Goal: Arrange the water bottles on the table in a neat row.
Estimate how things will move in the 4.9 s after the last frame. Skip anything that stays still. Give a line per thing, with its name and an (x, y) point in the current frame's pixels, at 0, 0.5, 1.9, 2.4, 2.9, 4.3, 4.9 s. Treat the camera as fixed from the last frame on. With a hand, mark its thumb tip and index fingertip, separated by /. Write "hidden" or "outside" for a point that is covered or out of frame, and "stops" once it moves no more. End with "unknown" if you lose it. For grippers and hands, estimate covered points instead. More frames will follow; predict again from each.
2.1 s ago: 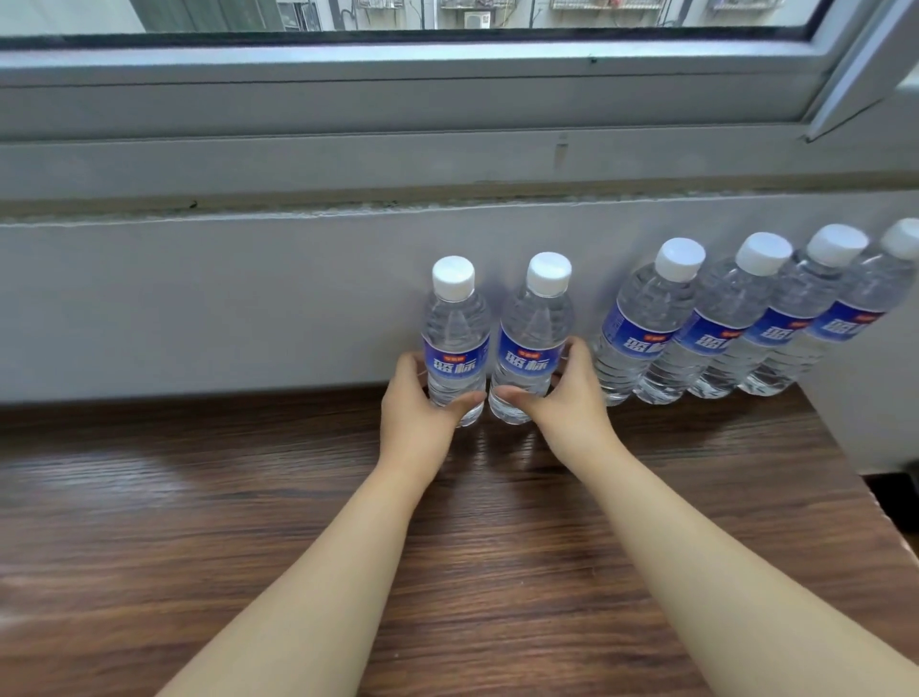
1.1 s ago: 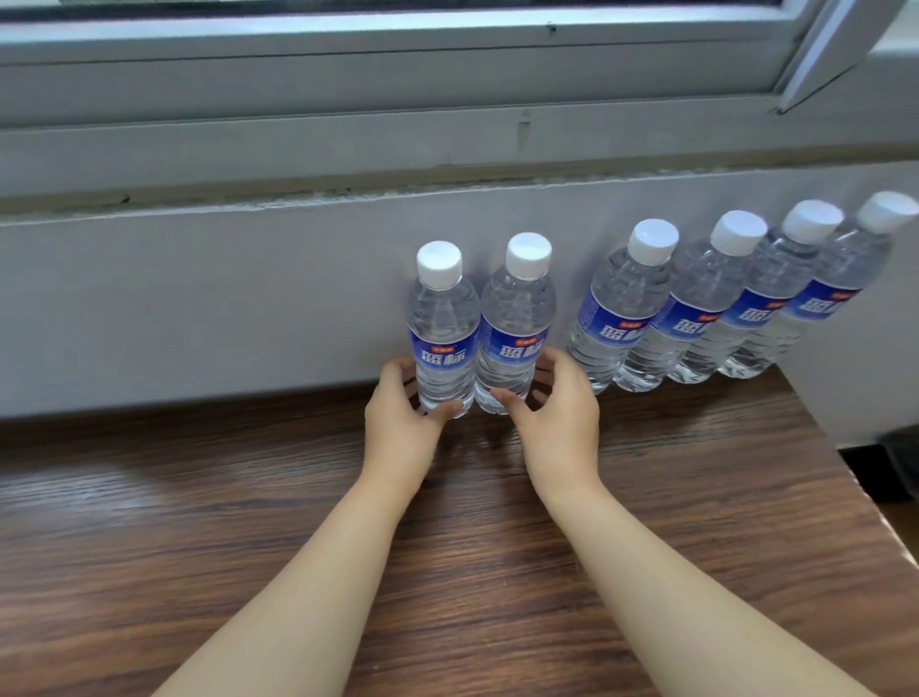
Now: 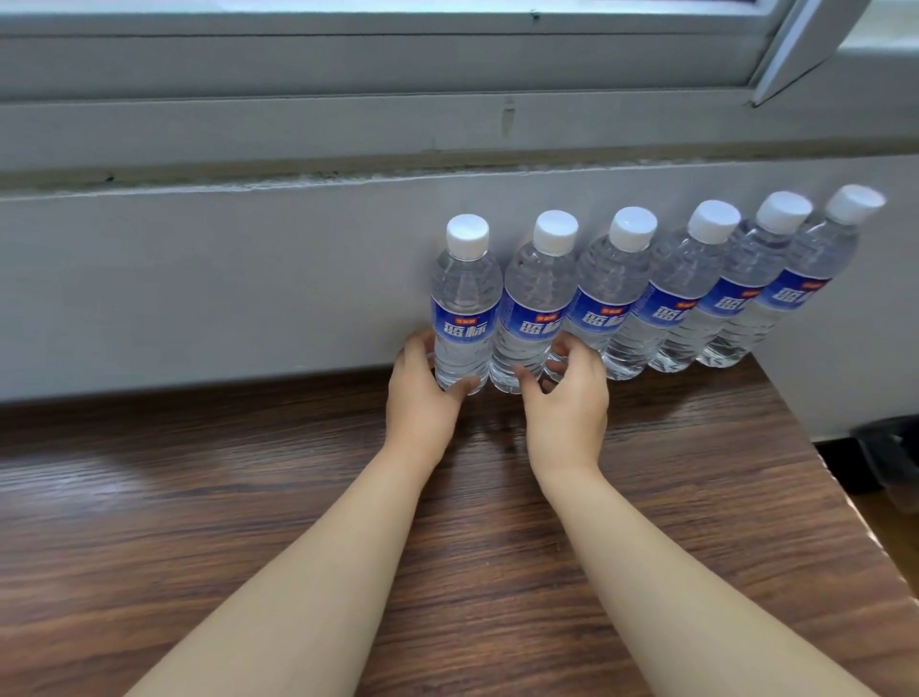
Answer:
clear water bottle with blue label: hidden hidden outside outside outside (322, 338) (337, 332)
clear water bottle with blue label: hidden outside outside outside (137, 486) (399, 338) (408, 330)
left hand: (479, 380)/(442, 336) (326, 469)/(324, 448) outside outside (32, 584)/outside (333, 380)/(304, 332) (345, 399)/(315, 356)
right hand: (520, 364)/(553, 332) (419, 464)/(413, 455) outside outside (101, 553)/(164, 468) (359, 394)/(397, 341) (371, 395)/(411, 338)

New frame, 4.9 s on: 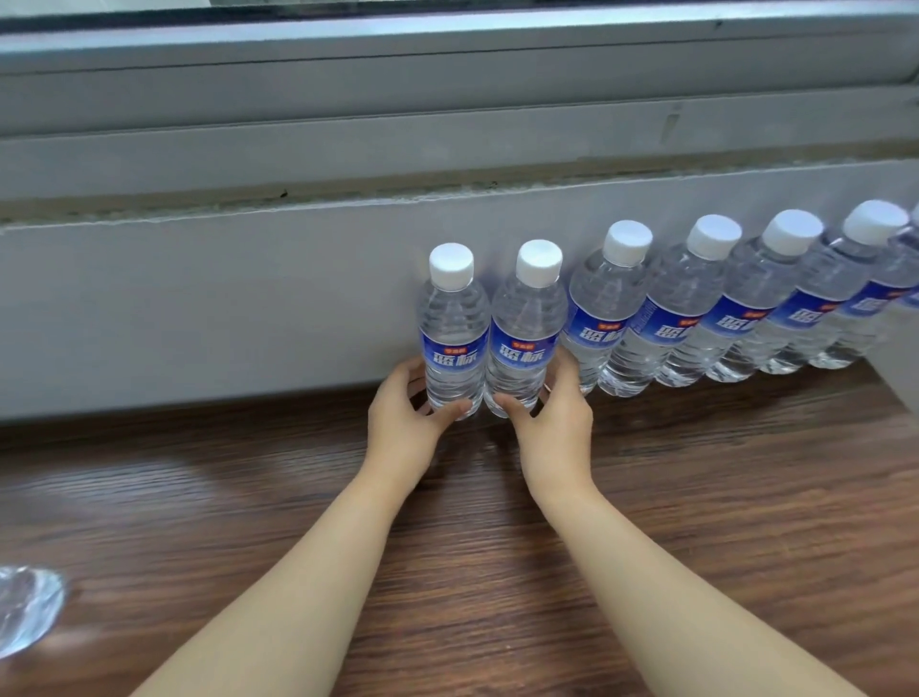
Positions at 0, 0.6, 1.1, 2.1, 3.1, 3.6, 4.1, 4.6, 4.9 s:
clear water bottle with blue label: (454, 338) (465, 331) (464, 329) (462, 328) (483, 329) stops
clear water bottle with blue label: (524, 335) (535, 327) (531, 322) (532, 319) (551, 332) stops
clear water bottle with blue label: (23, 609) (23, 609) (23, 609) (23, 609) (23, 609) (23, 609) outside (88, 515) (229, 436)
left hand: (469, 404)/(435, 362) (479, 394)/(449, 354) (479, 395)/(447, 354) (470, 401)/(444, 356) (123, 695)/(115, 664) outside outside outside (22, 560)/outside
right hand: (496, 400)/(535, 343) (527, 392)/(551, 360) (525, 389)/(549, 358) (518, 397)/(552, 366) (339, 535)/(335, 519) outside outside outside (97, 521)/(149, 455)

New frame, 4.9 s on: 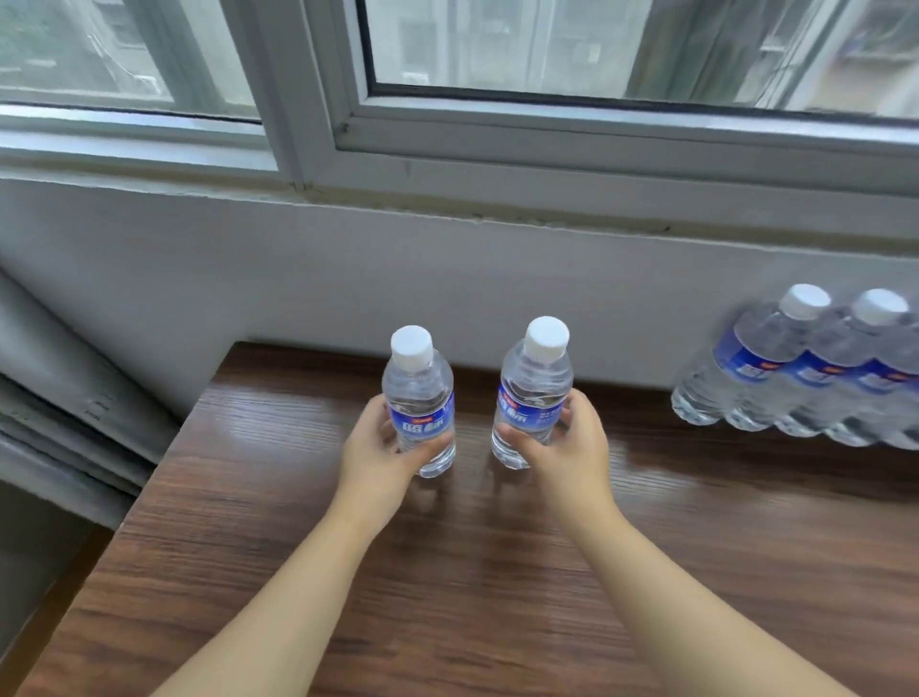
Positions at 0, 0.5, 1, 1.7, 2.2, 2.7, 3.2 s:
clear water bottle with blue label: (419, 405) (573, 359) (614, 348) (610, 348) (605, 349) (621, 342) (626, 341)
clear water bottle with blue label: (533, 397) (634, 375) (655, 362) (653, 361) (649, 359) (663, 354) (672, 350)
left hand: (451, 444)/(422, 401) (592, 398)/(565, 354) (629, 388)/(607, 343) (618, 389)/(602, 345) (606, 408)/(581, 371) (623, 401)/(594, 367) (622, 398)/(597, 368)
right hand: (498, 430)/(531, 394) (613, 397)/(644, 369) (643, 384)/(673, 349) (640, 391)/(672, 355) (643, 402)/(673, 382) (660, 398)/(684, 378) (665, 399)/(694, 377)

